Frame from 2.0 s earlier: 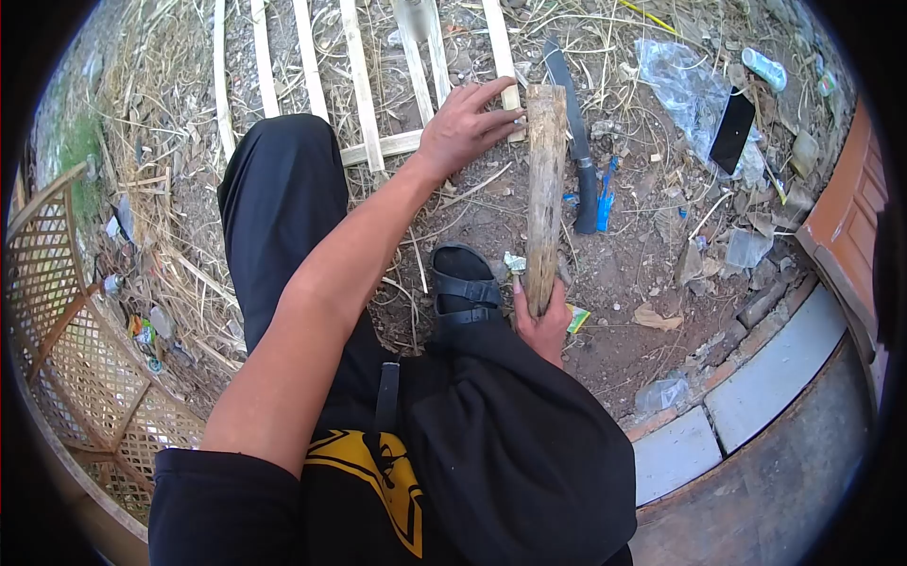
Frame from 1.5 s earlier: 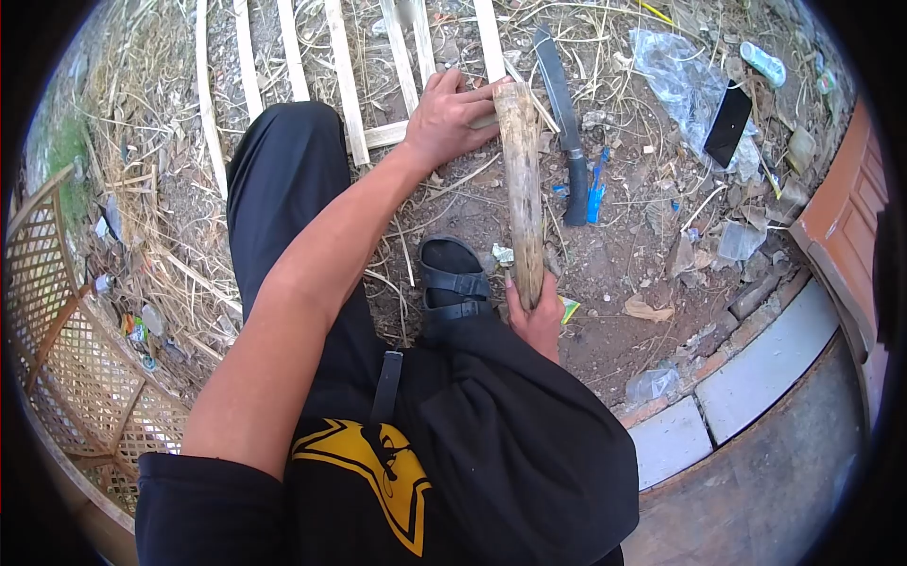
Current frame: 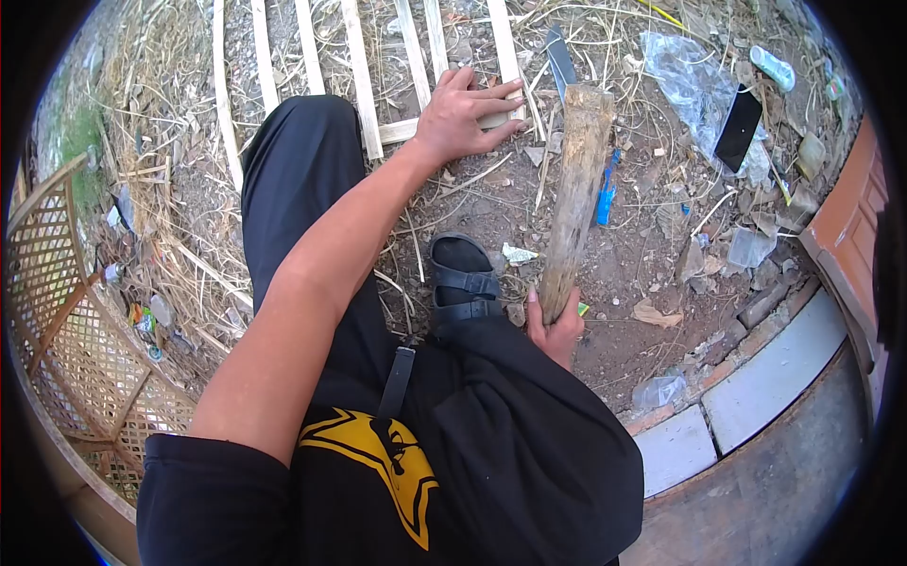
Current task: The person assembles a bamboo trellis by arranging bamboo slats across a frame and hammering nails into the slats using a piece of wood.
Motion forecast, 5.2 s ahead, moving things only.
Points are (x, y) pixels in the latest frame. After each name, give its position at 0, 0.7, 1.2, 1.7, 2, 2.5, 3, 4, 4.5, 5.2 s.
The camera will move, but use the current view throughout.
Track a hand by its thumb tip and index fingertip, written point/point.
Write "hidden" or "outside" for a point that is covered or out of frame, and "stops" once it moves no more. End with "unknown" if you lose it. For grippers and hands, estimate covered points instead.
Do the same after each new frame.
thick wooden stick: (575, 202) (562, 219) (560, 205) (558, 208) (557, 206) (546, 203) (531, 203) (538, 202) (512, 202) (529, 207)
left hand: (518, 124)/(519, 103) (511, 118)/(527, 97) (499, 115)/(516, 105) (498, 116)/(514, 107) (499, 116)/(514, 105) (504, 111)/(518, 98) stops
right hand: (531, 293)/(554, 286) (524, 301)/(543, 294) (528, 287)/(544, 283) (524, 288)/(540, 284) (523, 288)/(540, 285) (515, 291)/(540, 279) (510, 289)/(535, 279) (506, 289)/(530, 279) (502, 289)/(525, 278) (512, 291)/(532, 282)

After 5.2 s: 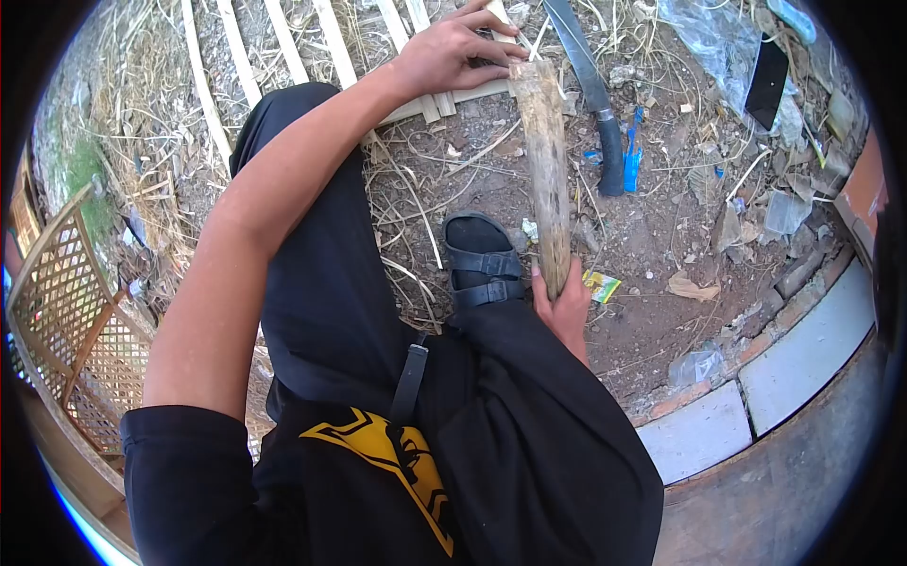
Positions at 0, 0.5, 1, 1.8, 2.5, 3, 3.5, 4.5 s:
thick wooden stick: (547, 177) (543, 179) (565, 189) (576, 181) (543, 167) (600, 172) (583, 186) (576, 177)
right hand: (536, 271)/(557, 260) (535, 276)/(559, 265) (539, 281)/(566, 265) (540, 277)/(564, 263) (540, 267)/(563, 256) (556, 269)/(577, 262) (546, 277)/(565, 273) (540, 274)/(559, 269)

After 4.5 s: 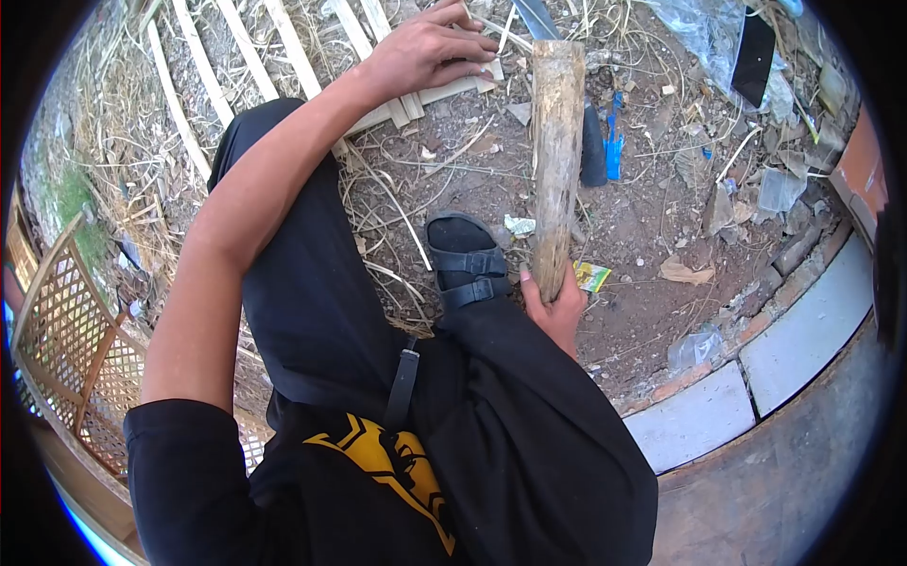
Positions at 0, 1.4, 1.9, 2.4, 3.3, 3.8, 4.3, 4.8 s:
thick wooden stick: (556, 170) (543, 173) (542, 162) (531, 151) (510, 161) (498, 164) (496, 155) (511, 152)
left hand: (475, 72)/(490, 57) (504, 14)/(507, 2) outside stops
right hand: (525, 271)/(544, 265) (523, 275)/(542, 271) (524, 272)/(550, 265) (542, 255)/(570, 249) (548, 249)/(574, 239) (526, 256)/(552, 250) (506, 261)/(530, 252) (503, 259)/(523, 251)

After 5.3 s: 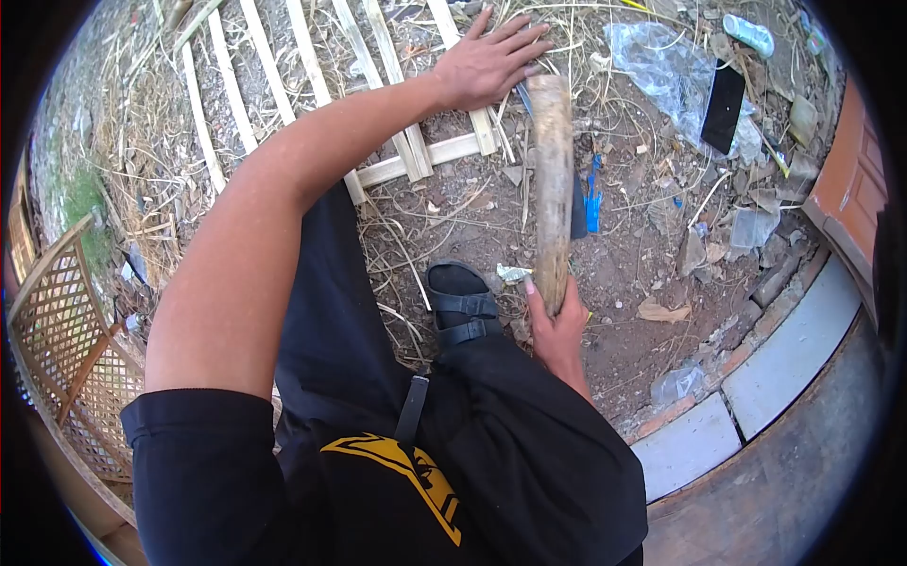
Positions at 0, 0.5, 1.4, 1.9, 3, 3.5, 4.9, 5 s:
thick wooden stick: (551, 194) (508, 204) (562, 194) (481, 222) (490, 212) (483, 223) (456, 232) (467, 223)
right hand: (529, 286)/(547, 281) (509, 307)/(536, 290) (524, 308)/(553, 292) (518, 309)/(545, 295) (497, 299)/(519, 291) (485, 308)/(504, 296) (474, 320)/(484, 299) (480, 313)/(491, 296)

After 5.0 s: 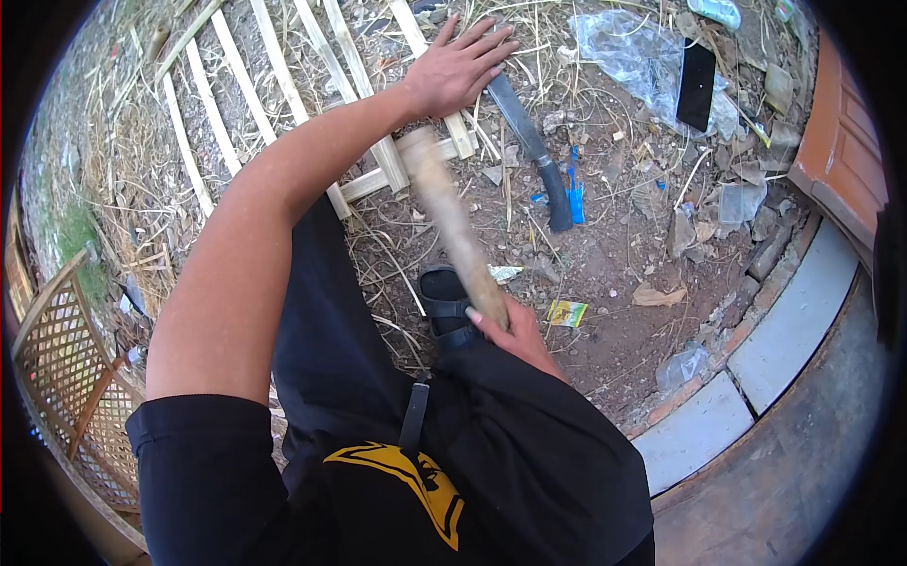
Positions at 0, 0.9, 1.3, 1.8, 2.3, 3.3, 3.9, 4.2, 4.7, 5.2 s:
thick wooden stick: (452, 226) (433, 239) (508, 203) (528, 191) (588, 199) (471, 229) (471, 225) (487, 209) (496, 203) (443, 240)
right hand: (473, 314)/(483, 297) (468, 324)/(474, 302) (502, 302)/(524, 287) (535, 286)/(557, 272) (545, 297)/(568, 285) (518, 304)/(540, 285) (510, 293)/(532, 281) (505, 297)/(527, 286) (501, 292)/(523, 281) (492, 303)/(513, 290)

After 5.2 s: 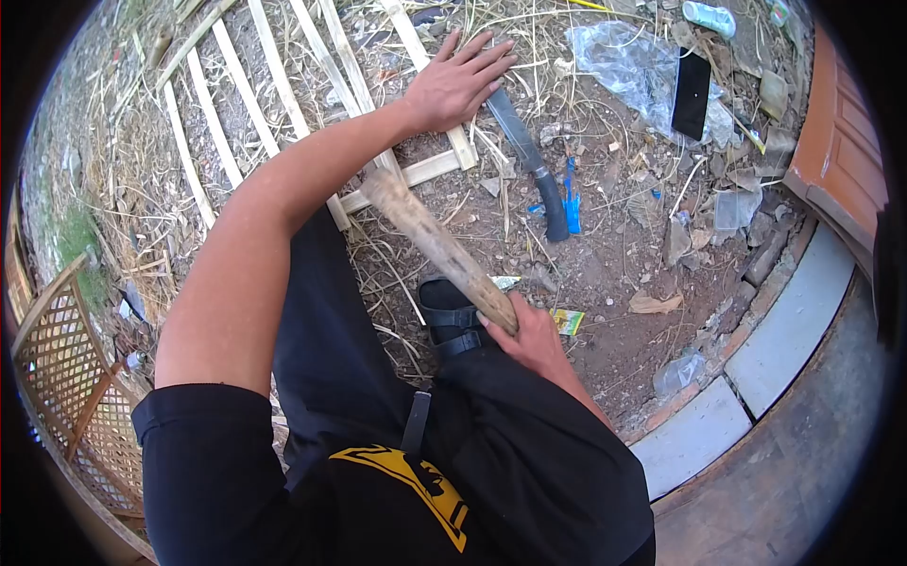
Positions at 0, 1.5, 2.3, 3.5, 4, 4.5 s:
thick wooden stick: (442, 250) (503, 216) (521, 210) (506, 229) (461, 265) (526, 222)
right hand: (490, 312)/(510, 299) (521, 300)/(541, 287) (516, 296)/(537, 285) (529, 322)/(550, 305) (527, 312)/(546, 293) (522, 306)/(545, 292)

